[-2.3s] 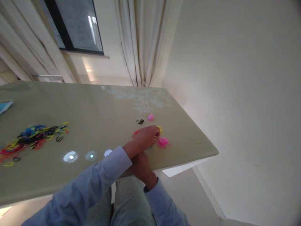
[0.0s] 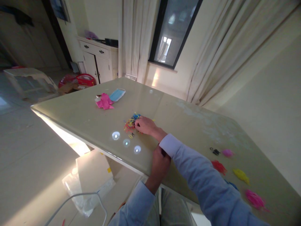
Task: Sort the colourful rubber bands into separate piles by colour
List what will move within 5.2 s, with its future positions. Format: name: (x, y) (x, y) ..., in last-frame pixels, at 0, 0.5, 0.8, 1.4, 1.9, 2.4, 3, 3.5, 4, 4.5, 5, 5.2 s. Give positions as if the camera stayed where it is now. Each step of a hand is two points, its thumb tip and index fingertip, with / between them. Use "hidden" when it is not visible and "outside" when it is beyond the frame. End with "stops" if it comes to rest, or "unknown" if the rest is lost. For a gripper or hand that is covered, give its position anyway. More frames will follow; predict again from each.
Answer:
pink rubber band: hidden (141, 124) (154, 125) (221, 161) (254, 184) (255, 193) (284, 216) (294, 223) (274, 207) hidden hidden hidden
left hand: (171, 150)/(171, 144) (173, 154)/(174, 151) (173, 151)/(170, 153) (174, 151)/(168, 153) (173, 153)/(166, 153) (173, 151)/(166, 151) (173, 152)/(166, 151) (174, 153)/(167, 151) (176, 156)/(167, 153) (173, 154)/(165, 152) (177, 155)/(169, 155) (178, 155)/(171, 157)
right hand: (137, 125)/(137, 128) (141, 125)/(141, 126) (154, 125)/(154, 127) (225, 162)/(223, 164) (261, 190)/(256, 191) (264, 203)/(259, 199) (290, 223)/(288, 220) outside (280, 210)/(274, 205) (275, 209)/(265, 200) (232, 192)/(227, 188) (208, 181)/(204, 176)

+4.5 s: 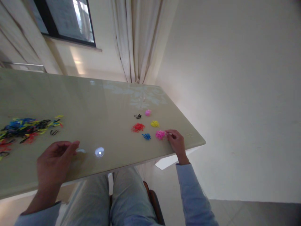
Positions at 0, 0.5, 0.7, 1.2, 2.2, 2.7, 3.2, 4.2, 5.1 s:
pink rubber band: hidden hidden hidden hidden hidden hidden hidden (39, 119) (126, 121)
left hand: (80, 142)/(73, 145) (81, 141)/(76, 146) (82, 141)/(78, 147) (9, 134)/(12, 138) outside/(6, 130) (5, 131)/(13, 132) unknown
right hand: (167, 134)/(165, 132) (135, 142)/(131, 142) (121, 145)/(117, 144) (122, 145)/(121, 146) (122, 146)/(122, 145) (121, 146)/(122, 146) (121, 146)/(122, 146) (122, 145)/(122, 146) (123, 145)/(119, 146)

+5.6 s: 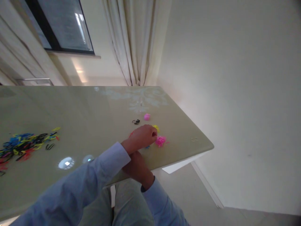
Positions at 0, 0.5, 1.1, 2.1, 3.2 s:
left hand: (154, 137)/(155, 140) (155, 136)/(156, 139) (116, 141)/(124, 139) (47, 165)/(55, 160) (48, 163)/(54, 158)
right hand: (120, 160)/(117, 157) (117, 162)/(115, 159) (118, 159)/(115, 160) (34, 147)/(30, 148) (12, 143)/(13, 147)

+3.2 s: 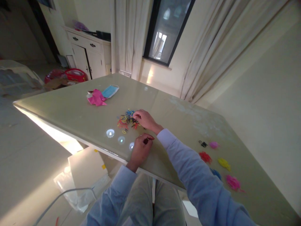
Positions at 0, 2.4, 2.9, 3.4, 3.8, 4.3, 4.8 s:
pink rubber band: (133, 117) (243, 188) hidden hidden hidden hidden hidden
left hand: (150, 140)/(154, 139) (146, 141)/(144, 139) (151, 143)/(148, 141) (152, 144)/(150, 142) (149, 138)/(146, 135) (129, 115)/(129, 113) (135, 112)/(136, 113)
right hand: (135, 116)/(134, 118) (249, 189)/(243, 188) (250, 193)/(243, 185) (224, 183)/(218, 178) (198, 170)/(194, 167) (200, 173)/(194, 170) (200, 174)/(195, 171)

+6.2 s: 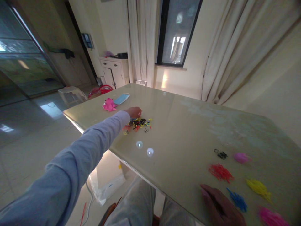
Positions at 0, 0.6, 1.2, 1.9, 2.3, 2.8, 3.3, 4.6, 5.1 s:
pink rubber band: hidden hidden (170, 133) (229, 173) (283, 215) (283, 218) hidden hidden hidden
left hand: (138, 116)/(138, 117) (142, 112)/(140, 114) (172, 133)/(170, 135) (232, 179)/(226, 167) (281, 211)/(281, 214) (276, 212)/(274, 214) (219, 168)/(214, 167) (163, 150)/(167, 152) (162, 147)/(167, 148)
right hand: (204, 194)/(201, 188) (204, 193)/(200, 187) (206, 192)/(199, 188) (203, 192)/(196, 188) (198, 196)/(194, 191) (196, 196)/(193, 191) (202, 194)/(197, 189) (139, 117)/(137, 117) (139, 115)/(139, 117)

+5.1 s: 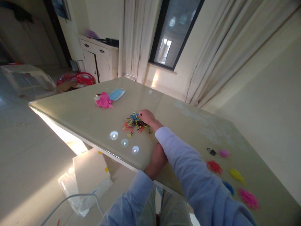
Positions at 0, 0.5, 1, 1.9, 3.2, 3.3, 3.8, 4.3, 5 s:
pink rubber band: hidden hidden hidden hidden (171, 126) (182, 135) (216, 171) (240, 179) (262, 200)
left hand: (168, 149)/(171, 149) (168, 151)/(170, 152) (167, 150)/(170, 152) (167, 149)/(170, 151) (170, 148)/(171, 149) (171, 148)/(172, 148) (175, 150)/(170, 148) (175, 151)/(169, 148) (175, 152)/(168, 147)
right hand: (140, 115)/(139, 117) (141, 116)/(140, 117) (140, 116)/(139, 117) (139, 116)/(136, 117) (173, 124)/(169, 125) (186, 133)/(180, 135) (221, 175)/(213, 167) (246, 186)/(238, 179) (268, 201)/(263, 195)

